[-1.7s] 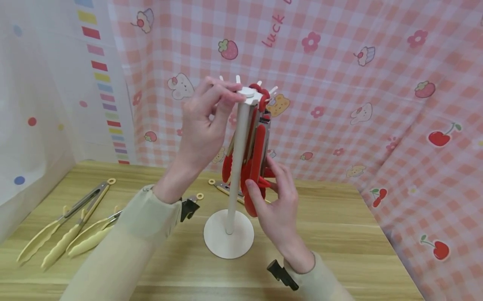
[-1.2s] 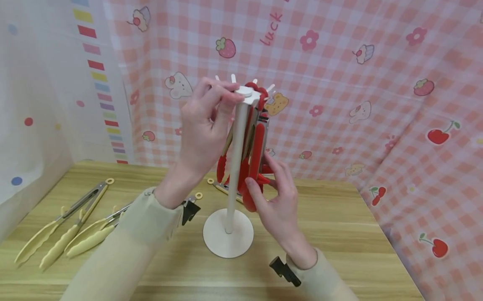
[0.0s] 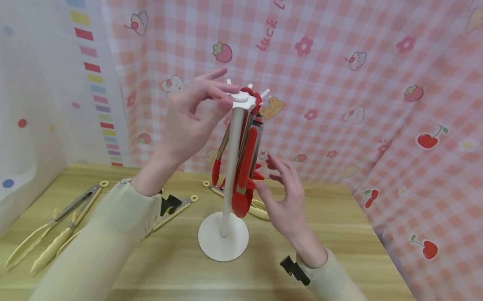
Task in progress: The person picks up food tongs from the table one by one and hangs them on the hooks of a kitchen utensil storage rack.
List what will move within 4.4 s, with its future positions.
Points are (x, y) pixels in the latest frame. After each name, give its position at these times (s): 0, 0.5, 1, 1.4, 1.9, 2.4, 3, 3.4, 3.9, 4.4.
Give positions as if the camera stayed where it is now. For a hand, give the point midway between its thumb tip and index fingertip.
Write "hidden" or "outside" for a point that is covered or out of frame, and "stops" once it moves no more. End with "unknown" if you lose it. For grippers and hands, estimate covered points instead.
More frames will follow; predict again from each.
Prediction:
yellow silicone and steel tongs: (248, 206) (248, 206) (248, 206) (248, 206) (237, 201) (237, 201) (234, 200) (234, 200) (235, 198) (261, 189)
right hand: (260, 166) (267, 165) (255, 175) (248, 183) (240, 194) (240, 199) (241, 199) (240, 198) (241, 198) (251, 193)

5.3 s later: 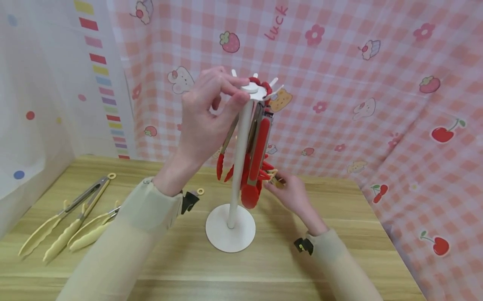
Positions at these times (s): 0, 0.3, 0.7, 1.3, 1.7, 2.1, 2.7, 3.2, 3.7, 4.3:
yellow silicone and steel tongs: (274, 176) (278, 170) (281, 163) (288, 158) (292, 157) (300, 154) (309, 152) (306, 154) (297, 156) (290, 156)
right hand: (265, 182) (271, 177) (279, 175) (287, 177) (289, 175) (295, 172) (301, 173) (299, 177) (291, 178) (286, 178)

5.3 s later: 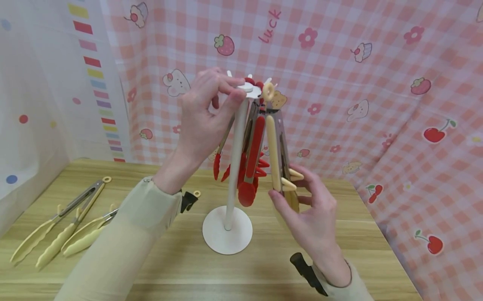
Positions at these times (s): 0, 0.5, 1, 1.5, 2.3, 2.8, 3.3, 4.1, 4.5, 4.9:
yellow silicone and steel tongs: (278, 154) (274, 156) (268, 160) (265, 161) (253, 164) (250, 163) (249, 162) (248, 161) stops
right hand: (277, 177) (274, 179) (271, 181) (265, 183) (249, 185) (245, 182) (245, 182) (244, 181) stops

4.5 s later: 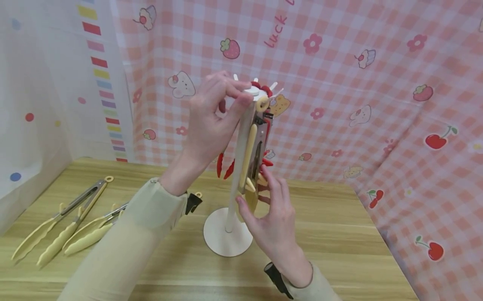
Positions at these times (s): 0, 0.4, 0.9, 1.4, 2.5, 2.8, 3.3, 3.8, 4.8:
left hand: (246, 100) (246, 101) (246, 101) (247, 100) (248, 94) (229, 94) (208, 119) (204, 142) (189, 165)
right hand: (248, 181) (248, 179) (247, 179) (246, 179) (269, 162) (272, 153) (280, 131) (276, 112) (261, 91)

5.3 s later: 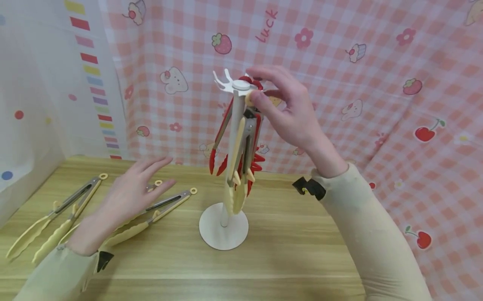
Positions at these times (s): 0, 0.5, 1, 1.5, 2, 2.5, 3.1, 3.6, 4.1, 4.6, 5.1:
yellow silicone and steel tongs: (149, 214) (149, 214) (149, 214) (149, 214) (149, 214) (157, 212) (157, 212) (157, 212) (157, 208) (161, 198) (164, 194)
left hand: (176, 169) (173, 182) (172, 194) (169, 200) (169, 205) (173, 203) (171, 207) (171, 207) (171, 201) (173, 190) (174, 187)

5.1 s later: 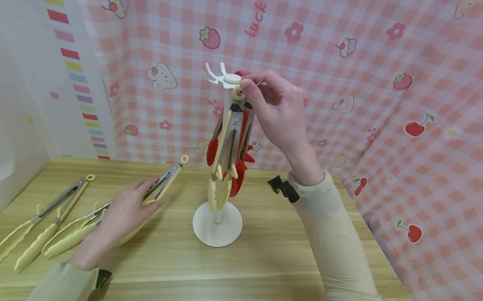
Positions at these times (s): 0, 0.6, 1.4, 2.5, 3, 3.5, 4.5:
yellow silicone and steel tongs: (152, 195) (158, 187) (165, 174) (171, 165) (179, 154) (185, 148) (195, 138)
left hand: (165, 187) (170, 179) (173, 171) (179, 166) (185, 158) (190, 153) (200, 143)

